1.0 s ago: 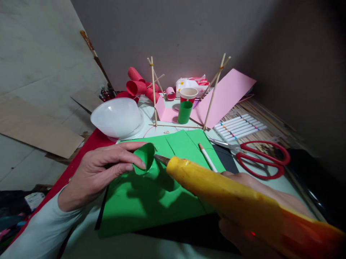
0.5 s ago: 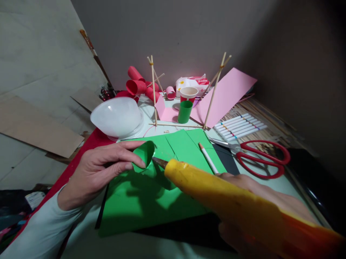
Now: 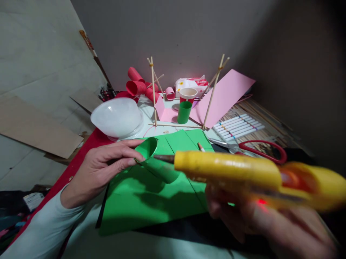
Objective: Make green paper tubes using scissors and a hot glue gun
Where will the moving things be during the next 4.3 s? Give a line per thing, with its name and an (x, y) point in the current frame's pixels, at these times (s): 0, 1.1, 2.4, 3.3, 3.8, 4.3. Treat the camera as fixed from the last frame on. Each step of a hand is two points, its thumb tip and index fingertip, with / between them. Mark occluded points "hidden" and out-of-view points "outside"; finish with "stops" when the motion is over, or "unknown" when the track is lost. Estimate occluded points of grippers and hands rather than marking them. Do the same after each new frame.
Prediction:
green paper tube: (157, 161) (102, 139) (143, 222) hidden hidden hidden
yellow hot glue gun: (254, 183) (149, 150) (151, 163) stops
left hand: (138, 157)/(144, 157) (76, 128)/(94, 117) (133, 179)/(137, 186) unknown
right hand: (231, 197)/(207, 198) (157, 137)/(136, 149) (169, 195)/(166, 191) (194, 166)/(193, 166) (181, 192)/(184, 188) (189, 184)/(186, 190)

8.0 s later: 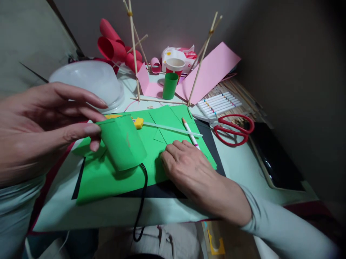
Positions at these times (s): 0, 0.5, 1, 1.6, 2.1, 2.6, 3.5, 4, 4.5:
green paper tube: hidden hidden (122, 148) (122, 140) (133, 150) (147, 159) (157, 155) (157, 156) (159, 158)
thin green paper strip: hidden hidden hidden hidden (164, 141) (159, 128) (169, 137) stops
right hand: (168, 167)/(167, 171) (167, 165)/(160, 164) (173, 190)/(165, 182) (174, 187)/(171, 192) (185, 170)/(176, 171) (171, 124)/(176, 115) (175, 135)/(178, 124) (178, 135)/(179, 125) (178, 136)/(178, 127)

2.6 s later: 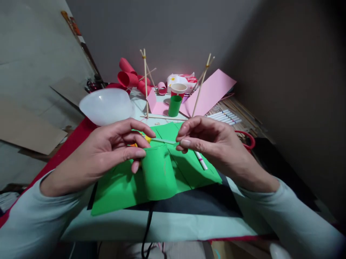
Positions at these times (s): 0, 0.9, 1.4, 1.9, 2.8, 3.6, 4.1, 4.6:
green paper tube: (158, 171) (166, 168) (166, 168) (167, 171) (172, 169) (173, 168) (172, 173) (176, 172)
thin green paper strip: (169, 146) (176, 153) (175, 153) (176, 154) (176, 156) (176, 158) (175, 158) (179, 155)
left hand: (148, 150)/(154, 139) (154, 153)/(159, 154) (154, 154)/(157, 156) (158, 155)/(160, 158) (155, 160)/(159, 164) (158, 158)/(159, 166) (163, 163)/(161, 171) (167, 174)/(163, 181)
right hand: (178, 143)/(182, 136) (181, 151)/(183, 142) (183, 151)/(184, 143) (183, 151)/(183, 145) (185, 153)/(182, 150) (183, 154)/(185, 154) (185, 152)/(182, 151) (184, 148)/(184, 145)

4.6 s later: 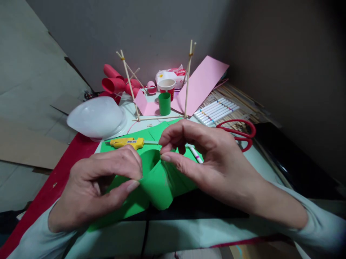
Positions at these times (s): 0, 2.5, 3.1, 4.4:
green paper tube: (156, 181) (127, 248) (150, 198) (152, 162)
thin green paper strip: (159, 161) (132, 196) (150, 181) hidden
left hand: (146, 185)/(143, 193) (105, 189)/(103, 192) (144, 184)/(150, 174) (131, 158)/(139, 140)
right hand: (165, 152)/(162, 149) (151, 201)/(146, 208) (160, 182)/(157, 188) (156, 177)/(165, 179)

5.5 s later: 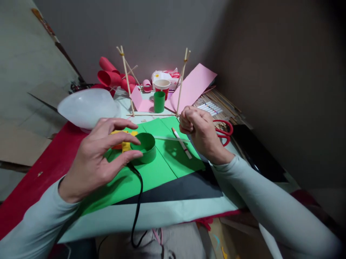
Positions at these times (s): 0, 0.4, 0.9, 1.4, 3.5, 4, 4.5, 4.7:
green paper tube: (143, 147) (140, 142) (141, 135) (138, 128) (82, 122) (72, 137) (55, 138) (50, 135)
yellow hot glue gun: (124, 142) (124, 142) (124, 142) (124, 142) (124, 142) (124, 142) (124, 142) (97, 137)
thin green paper strip: hidden hidden hidden hidden (51, 130) (35, 145) (17, 140) (18, 143)
left hand: (145, 152)/(145, 144) (132, 135)/(127, 139) (127, 133)/(122, 142) (129, 141)/(136, 143) (75, 134)/(76, 133) (63, 146)/(68, 141) (39, 142)/(47, 128) (26, 141)/(38, 128)
right hand: (181, 113)/(189, 125) (183, 103)/(186, 122) (172, 117)/(175, 129) (169, 120)/(173, 130) (154, 155)/(153, 158) (119, 165)/(120, 158) (144, 154)/(145, 152) (117, 158)/(121, 149)

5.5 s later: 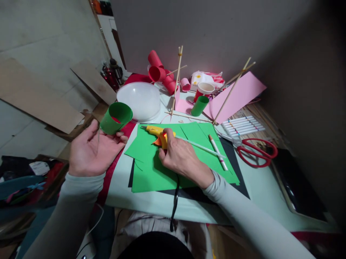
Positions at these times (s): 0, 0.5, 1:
green paper tube: (116, 118) (114, 124) (139, 119)
yellow hot glue gun: (161, 135) (170, 136) (210, 127)
thin green paper strip: (99, 133) (99, 142) (120, 136)
left hand: (98, 120)/(106, 121) (101, 127)/(107, 123) (129, 121)/(137, 115)
right hand: (163, 149)/(163, 136) (177, 142)/(182, 135) (199, 142)/(198, 137)

